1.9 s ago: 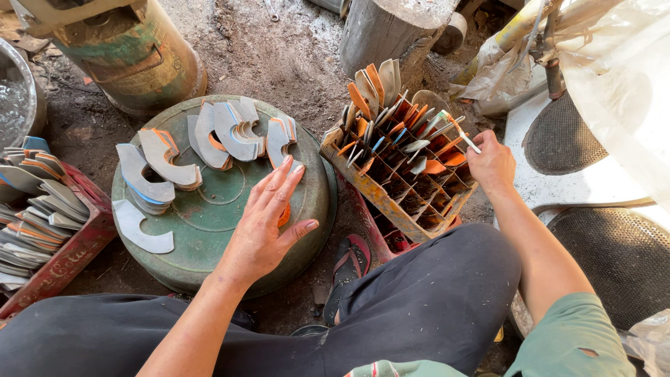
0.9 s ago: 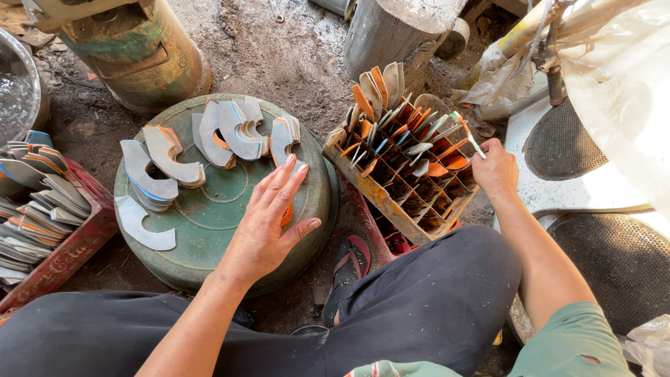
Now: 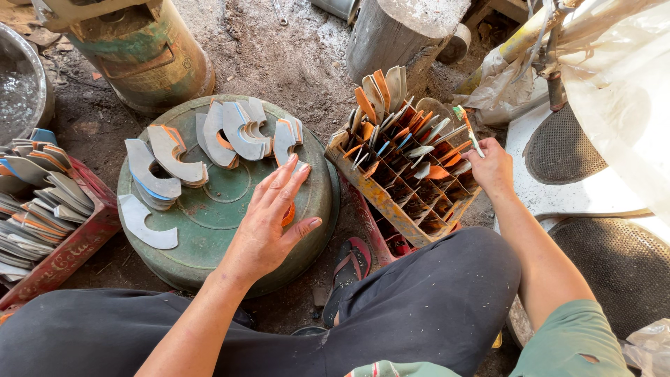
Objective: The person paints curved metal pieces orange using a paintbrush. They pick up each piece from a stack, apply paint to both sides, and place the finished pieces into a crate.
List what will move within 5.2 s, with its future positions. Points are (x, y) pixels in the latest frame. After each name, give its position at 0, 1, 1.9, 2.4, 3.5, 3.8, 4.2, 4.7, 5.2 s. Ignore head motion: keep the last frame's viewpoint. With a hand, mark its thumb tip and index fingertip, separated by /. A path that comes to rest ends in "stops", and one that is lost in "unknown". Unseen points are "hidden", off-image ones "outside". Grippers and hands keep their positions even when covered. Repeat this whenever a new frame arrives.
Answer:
paint-stained toothbrush: (471, 132) (457, 139) (450, 144) (448, 143) (354, 129) (327, 137) (293, 179) (293, 167) (307, 155)
left hand: (319, 226)/(305, 167) (317, 226)/(305, 168) (317, 226)/(304, 168) (319, 228)/(306, 168) (211, 152)/(202, 154) (232, 162)/(221, 166) (147, 209)/(115, 218) (158, 222)/(133, 225) (168, 219)/(153, 231)
right hand: (472, 151)/(475, 148) (464, 153)/(463, 147) (459, 158)/(461, 146) (458, 155)/(462, 144) (370, 164)/(368, 165) (343, 169)/(352, 167) (312, 189)/(319, 185) (315, 180)/(322, 177) (328, 169)/(334, 168)

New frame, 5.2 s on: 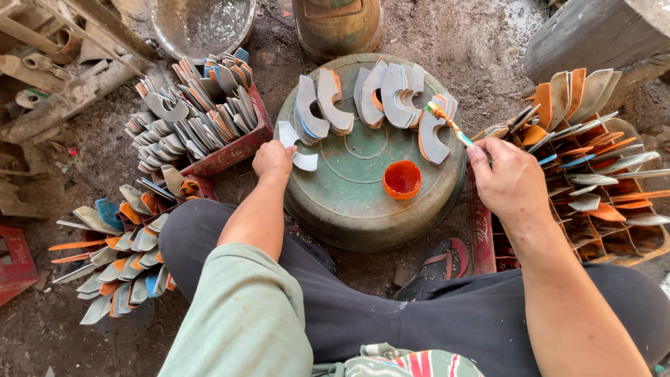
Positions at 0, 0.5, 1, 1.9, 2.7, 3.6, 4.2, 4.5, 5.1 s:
paint-stained toothbrush: (453, 127) (477, 102) (326, 94) (303, 93) (310, 85) (374, 103) (365, 124) (350, 132) (340, 161)
gray curved metal piece: hidden hidden hidden (292, 102) (299, 86) (353, 95) (345, 120) (335, 130) (332, 162)
blue curved metal piece: hidden hidden hidden (231, 102) (241, 79) (278, 72) (289, 100) (290, 128) (293, 179)
left hand: (296, 148)/(282, 153) (291, 107)/(278, 107) (219, 26)/(227, 26) (202, 30)/(200, 27) (286, 90)/(298, 96) (279, 96)/(279, 92) (279, 90)/(278, 90) (308, 101)/(325, 109) (285, 135)/(287, 133)
right hand: (471, 147)/(476, 149) (490, 130)/(495, 121) (323, 123)/(336, 117) (295, 121)/(313, 97) (298, 120)/(313, 95) (350, 137)/(372, 108) (344, 160)/(363, 130) (334, 165)/(351, 141) (327, 193)/(343, 173)

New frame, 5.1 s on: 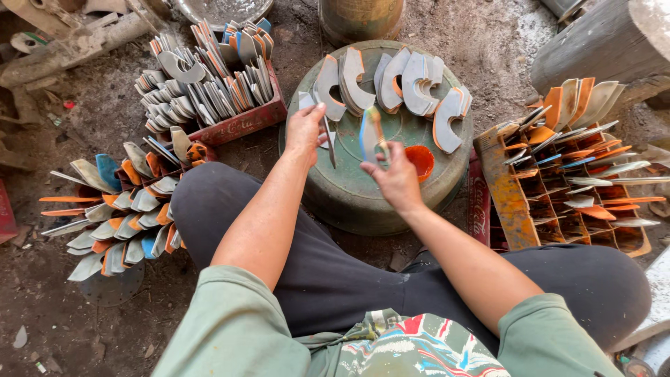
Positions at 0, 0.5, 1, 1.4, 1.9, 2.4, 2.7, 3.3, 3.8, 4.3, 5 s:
paint-stained toothbrush: (380, 136) (374, 142) (434, 115) (452, 123) (482, 118) (453, 130) (438, 129) (454, 125) (459, 131) (459, 119) (422, 161)
gray curved metal piece: (372, 136) (370, 136) (390, 125) (401, 121) (423, 117) (407, 130) (401, 133) (409, 127) (411, 112) (376, 91) (374, 90)
gray curved metal piece: (328, 134) (290, 174) (344, 120) (384, 134) (393, 122) (380, 124) hidden hidden hidden hidden hidden
blue curved metal piece: (364, 138) (367, 178) stops
left hand: (325, 105)/(324, 104) (330, 163)/(326, 142) (329, 98)/(352, 93) (376, 98)/(398, 77) (377, 99)/(396, 89) (379, 98)/(391, 79) (397, 109)/(404, 106) (384, 104)/(409, 89) (380, 98)/(403, 81) (349, 80)/(363, 70) (353, 78)/(373, 73)
right hand: (363, 167)/(381, 148) (364, 168)/(383, 154) (407, 147)/(403, 139) (418, 145)/(422, 148) (444, 139)/(440, 142) (430, 147)/(427, 154) (417, 147)/(418, 154) (433, 143)/(433, 147) (422, 151)/(428, 147) (475, 133)/(471, 143) (441, 162)/(446, 162)

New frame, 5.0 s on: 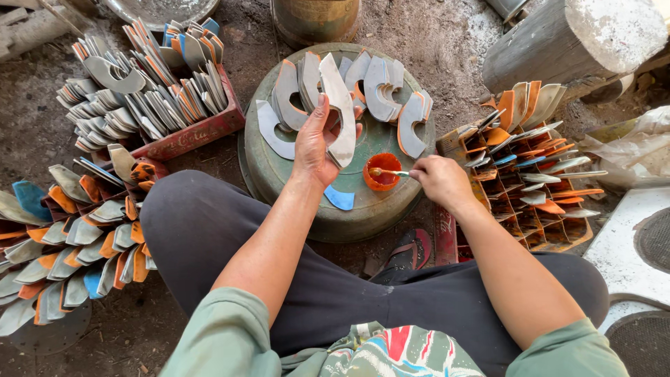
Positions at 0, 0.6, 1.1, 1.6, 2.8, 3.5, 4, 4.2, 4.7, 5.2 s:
paint-stained toothbrush: (394, 173) (403, 171) (410, 168) (410, 169) (421, 158) (411, 161) (424, 151) (428, 153) (420, 147) (434, 138)
gray curved metal piece: (342, 109) (366, 104) (377, 103) (369, 99) (378, 105) (375, 105) (370, 106) (370, 105) (386, 132) (401, 147)
left hand: (321, 98)/(340, 92) (343, 95)/(369, 87) (350, 89)/(369, 73) (349, 90)/(351, 65) (359, 96)/(367, 64) (354, 96)/(368, 66) (347, 96)/(372, 85) (347, 97)/(368, 79) (366, 113)/(391, 112) (383, 128)/(401, 126)
right hand: (412, 173)/(416, 172) (425, 177)/(428, 170) (429, 182)/(430, 182) (430, 184)/(431, 186) (439, 176)/(431, 177) (432, 174)/(423, 180) (440, 167)/(429, 174) (447, 162)/(438, 167) (441, 170)/(447, 160) (450, 156)/(459, 146)

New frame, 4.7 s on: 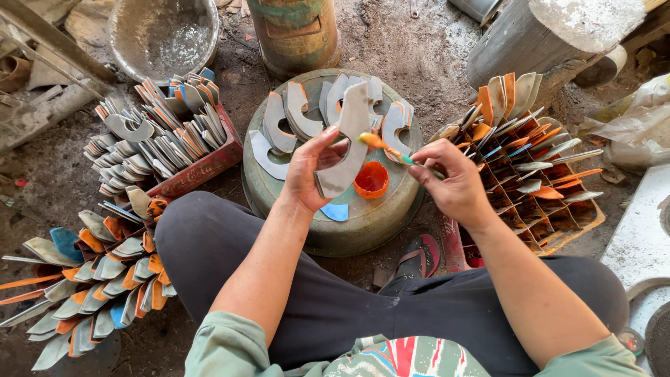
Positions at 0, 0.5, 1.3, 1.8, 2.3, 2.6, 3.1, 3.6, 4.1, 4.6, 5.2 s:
paint-stained toothbrush: (389, 151) (397, 141) (383, 162) (411, 117) (392, 143) (407, 123) (379, 158) (396, 130) (378, 182) (393, 180) (402, 178)
gray curved metal piece: (354, 141) (369, 153) (357, 142) (359, 144) (365, 153) (371, 154) (353, 133) (330, 122) (317, 122) (314, 114) (311, 104)
left hand: (331, 126)/(356, 123) (348, 137)/(368, 134) (332, 131)/(360, 128) (334, 132)/(362, 126) (344, 134)/(366, 136) (348, 142)/(371, 133) (326, 123)/(352, 113) (303, 117)/(329, 102) (295, 120)/(305, 100) (290, 113)/(300, 89) (280, 105)/(287, 79)
right hand: (413, 170)/(417, 160) (416, 155)/(422, 145) (406, 175)/(406, 166) (430, 138)/(436, 132) (412, 160)/(415, 153) (421, 143)/(428, 139) (402, 177)/(401, 169) (412, 157)/(413, 150) (393, 181)/(395, 182) (408, 190)/(415, 186) (417, 192)/(415, 191)

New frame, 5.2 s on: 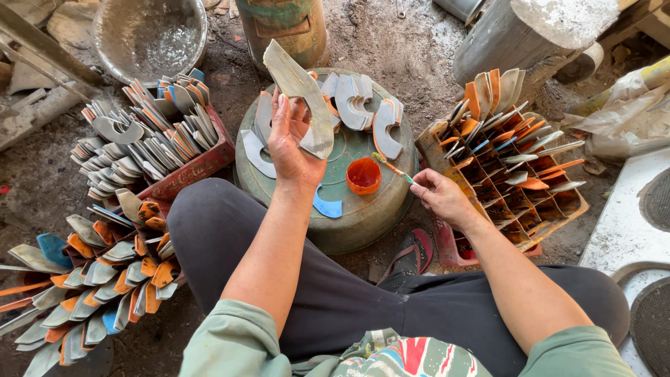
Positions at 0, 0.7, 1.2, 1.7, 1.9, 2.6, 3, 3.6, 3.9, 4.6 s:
paint-stained toothbrush: (398, 172) (401, 171) (393, 173) (394, 166) (371, 169) (353, 164) (349, 180) (365, 170) (351, 170) (367, 140)
gray curved metal piece: (310, 97) (309, 98) (306, 101) (305, 103) (316, 107) (321, 116) (315, 115) (315, 116) (321, 117) (333, 121)
left hand: (280, 98)/(286, 74) (280, 99)/(284, 73) (279, 104)/(283, 77) (279, 107)/(279, 80) (290, 111)/(295, 84) (297, 116)/(299, 94) (294, 117)/(295, 96) (290, 116)/(294, 94) (297, 116)/(301, 94) (309, 120)/(316, 97)
right hand: (413, 186)/(411, 184) (417, 177)/(413, 188) (412, 178)/(402, 189) (413, 172)/(401, 179) (394, 183)/(391, 181) (372, 184)/(377, 178) (369, 192)/(374, 186) (385, 181)/(391, 177) (374, 184)/(379, 179) (386, 161)/(393, 158)

